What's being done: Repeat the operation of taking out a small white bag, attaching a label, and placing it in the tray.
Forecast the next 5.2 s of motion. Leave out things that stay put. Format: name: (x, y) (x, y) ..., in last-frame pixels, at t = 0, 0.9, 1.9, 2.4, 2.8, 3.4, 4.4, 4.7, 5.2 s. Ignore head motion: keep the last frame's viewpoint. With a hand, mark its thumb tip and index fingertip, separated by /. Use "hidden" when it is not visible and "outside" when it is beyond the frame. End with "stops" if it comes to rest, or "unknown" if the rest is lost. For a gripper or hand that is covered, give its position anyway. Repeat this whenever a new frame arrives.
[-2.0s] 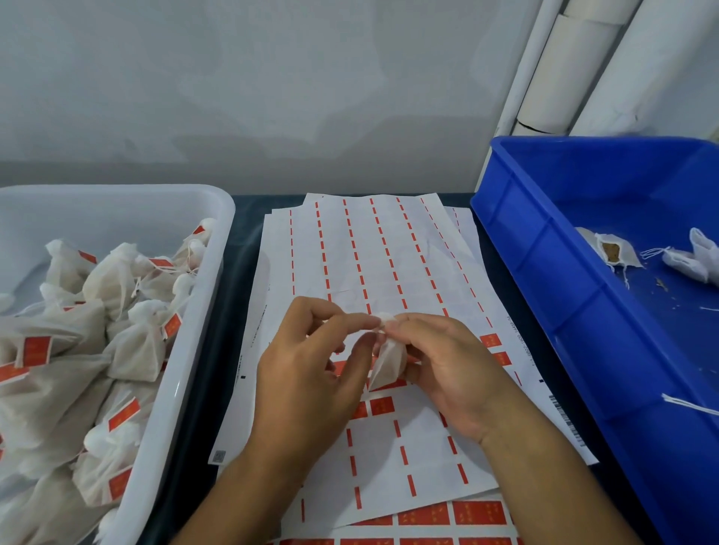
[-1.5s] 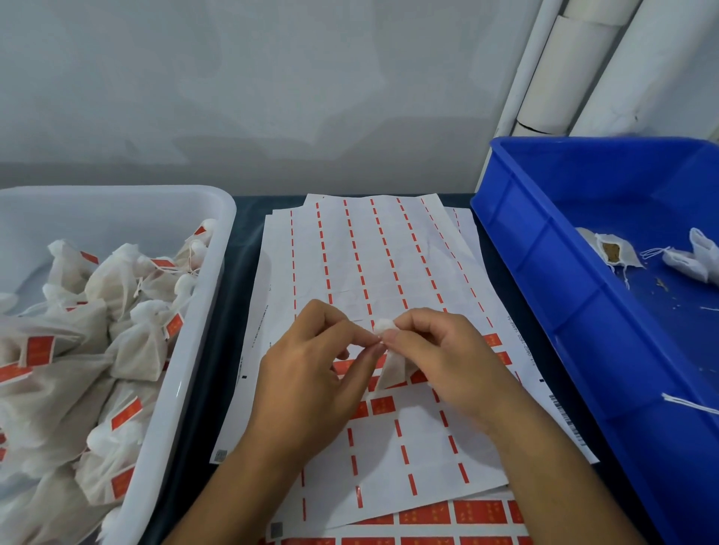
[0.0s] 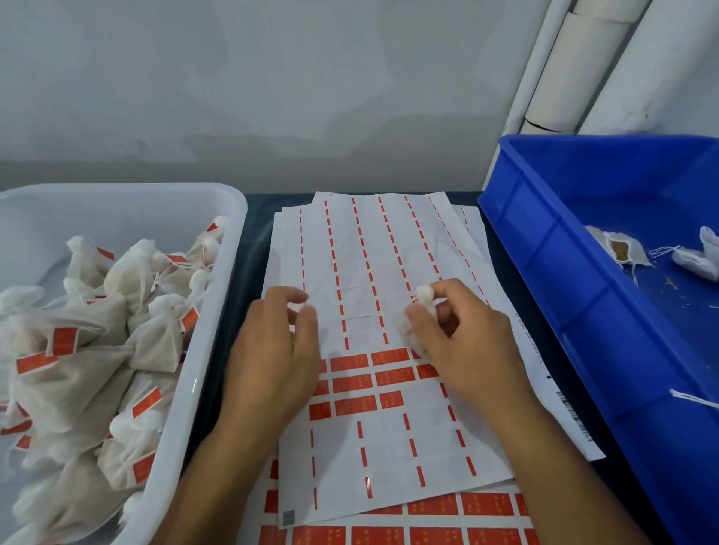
small white drawstring bag: (416, 319) (447, 289) (428, 282) stops
white sheet of red labels: (382, 331) (419, 320) (443, 310) (444, 310) (442, 310) (443, 314) (444, 314) (446, 310) (413, 312)
red sticker label: (333, 409) (333, 409) (333, 409) hidden hidden hidden (370, 344) (376, 347) (402, 308)
left hand: (310, 304)/(309, 299) (339, 325)/(315, 286) (351, 338)/(347, 309) (363, 344)/(346, 324) (364, 339)/(347, 319) (359, 351)/(349, 307) (349, 351)/(351, 310) (348, 341)/(319, 276) (338, 358)/(321, 315)
right hand: (406, 302)/(416, 300) (438, 287)/(458, 267) (352, 355)/(364, 348) (363, 343)/(370, 352) (362, 350)/(359, 340) (370, 344)/(370, 354) (369, 336)/(373, 351) (377, 327)/(381, 340) (413, 295)/(399, 306)

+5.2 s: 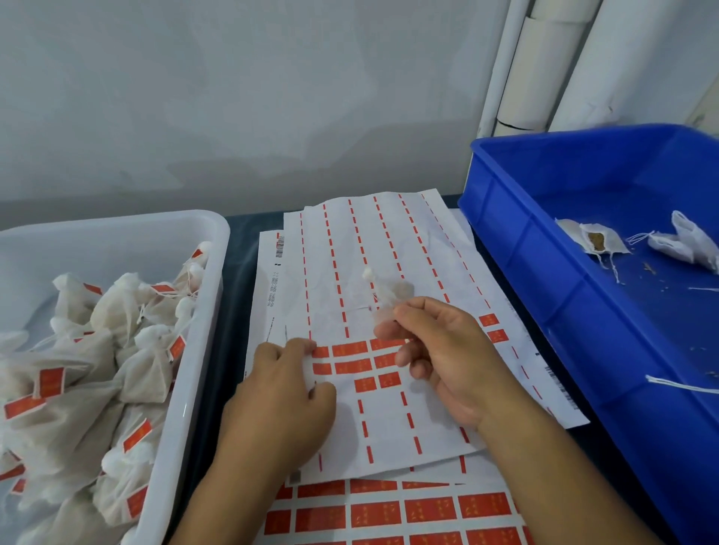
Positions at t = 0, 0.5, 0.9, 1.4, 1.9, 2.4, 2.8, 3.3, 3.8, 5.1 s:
small white drawstring bag: (390, 292) (396, 292) (392, 298) (359, 338) (347, 374) (347, 378) (347, 378) (348, 353) (338, 351) (346, 339)
red sticker label: (385, 318) (429, 273) (426, 285) (395, 286) (355, 317) (344, 323) (344, 323) (367, 305) (372, 299) (354, 264)
left hand: (329, 371)/(310, 330) (385, 269)/(363, 249) (373, 279)/(379, 266) (362, 296)/(366, 285) (366, 336)/(367, 303) (350, 322)/(343, 288) (350, 319)/(335, 283) (369, 334)/(353, 292) (368, 316)/(357, 298) (372, 331)/(326, 285)
right hand: (395, 304)/(382, 316) (443, 276)/(434, 279) (427, 287)/(428, 279) (404, 276)/(405, 266) (360, 313)/(371, 308) (356, 315)/(370, 298) (354, 318)/(354, 311) (378, 296)/(376, 298) (381, 291)/(396, 277) (346, 255)/(342, 259)

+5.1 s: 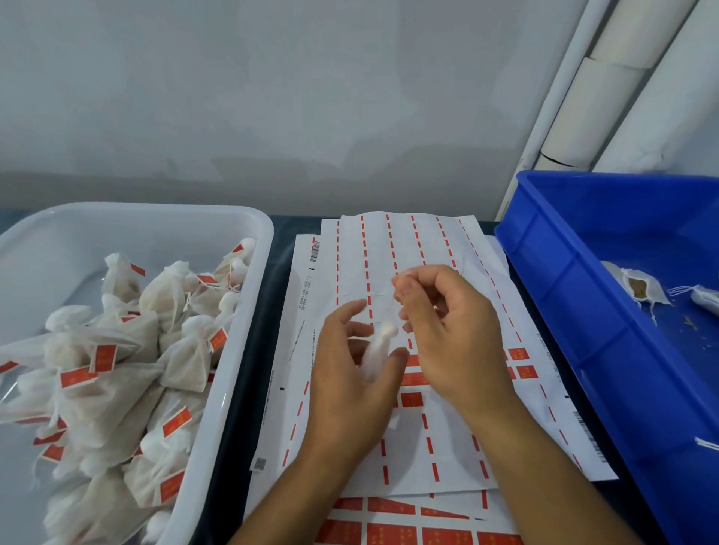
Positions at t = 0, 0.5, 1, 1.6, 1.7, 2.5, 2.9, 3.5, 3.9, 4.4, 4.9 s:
small white drawstring bag: (379, 354) (114, 300) (131, 303) stops
red sticker label: (398, 281) (113, 217) (165, 305) stops
small white drawstring bag: (641, 287) (641, 287) (641, 287) (641, 287) (641, 287) (696, 274) (585, 163) (326, 316) (356, 341) (378, 365) (404, 368)
right hand: (399, 273)/(392, 276) (134, 216)/(130, 228) (334, 185)/(328, 171) (672, 310)/(673, 280) (657, 327)/(664, 296) outside/(712, 268) (641, 116)/(633, 131) (341, 291)/(334, 284) (396, 317)/(386, 322) (453, 307)/(436, 315) (459, 305)/(437, 310)

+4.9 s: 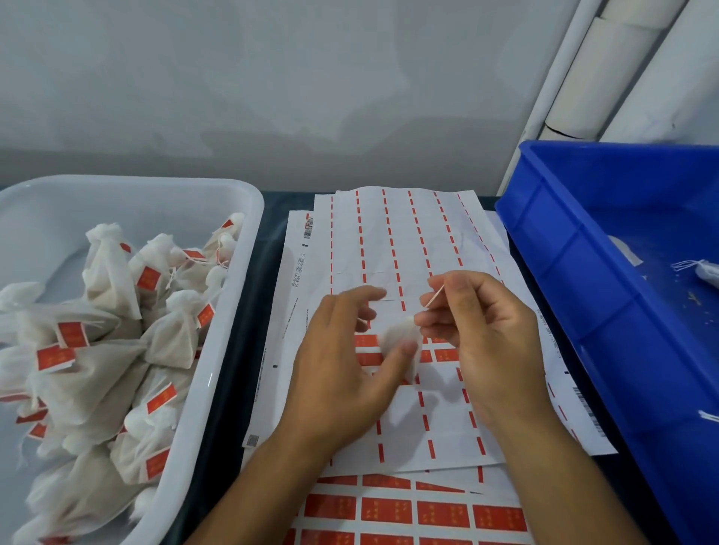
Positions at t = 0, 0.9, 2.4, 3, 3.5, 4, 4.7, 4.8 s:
small white drawstring bag: (400, 343) (378, 320) (401, 370) (382, 363) (401, 359) (412, 347) (405, 344) (401, 345)
left hand: (417, 346)/(393, 309) (369, 309)/(390, 329) (393, 342)/(424, 378) (372, 321)/(385, 368) (372, 341)/(396, 357) (401, 331)/(396, 374) (394, 323)/(407, 338) (388, 318)/(401, 333)
right hand: (457, 276)/(434, 282) (358, 370)/(344, 364) (391, 330)/(381, 301) (379, 367)/(372, 351) (395, 363)/(378, 332) (401, 333)/(395, 328) (409, 314)/(396, 322) (409, 315)/(393, 325)

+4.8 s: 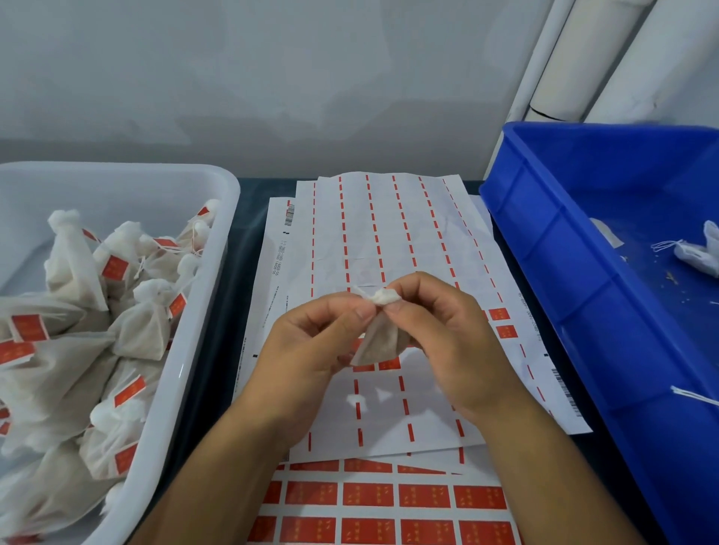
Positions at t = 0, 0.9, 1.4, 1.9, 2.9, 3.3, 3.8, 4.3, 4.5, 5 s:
white sheet of red labels: (398, 266) (398, 266) (398, 266) (398, 266) (398, 266) (398, 299) (398, 288) (412, 288) (409, 284) (404, 292)
small white drawstring bag: (380, 330) (392, 335) (383, 338) (373, 334) (405, 320) (424, 309) (444, 307) stops
left hand: (366, 303)/(381, 318) (376, 319)/(372, 293) (360, 309)/(362, 322) (316, 302)/(325, 314) (323, 316)/(293, 278) (361, 343)/(298, 265) (350, 336)/(334, 313) (358, 351)/(349, 318) (362, 346)/(354, 316) (358, 347)/(348, 317)
right hand: (387, 299)/(371, 310) (393, 292)/(364, 304) (375, 301)/(371, 321) (340, 338)/(346, 322) (422, 273)/(427, 285) (452, 264)/(446, 271) (390, 302)/(421, 290) (355, 347)/(358, 329) (355, 348)/(354, 347) (368, 337)/(366, 352)

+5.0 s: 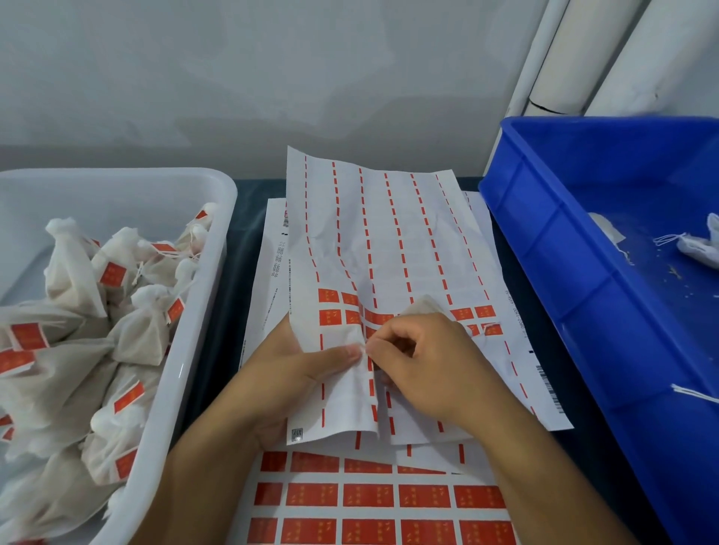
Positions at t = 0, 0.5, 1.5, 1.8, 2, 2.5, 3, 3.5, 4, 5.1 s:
left hand: (357, 348)/(347, 318) (356, 352)/(348, 321) (356, 346)/(348, 318) (364, 347)/(352, 310) (360, 346)/(347, 311) (365, 349)/(350, 313) (361, 344)/(333, 302) (362, 343)/(324, 300) (357, 342)/(313, 287) (350, 342)/(330, 297)
right hand: (367, 337)/(365, 353) (361, 342)/(363, 355) (364, 342)/(368, 352) (356, 347)/(360, 354) (367, 337)/(370, 354) (365, 344)/(366, 355) (372, 334)/(377, 348) (366, 339)/(376, 353) (355, 339)/(366, 350) (357, 355)/(370, 359)

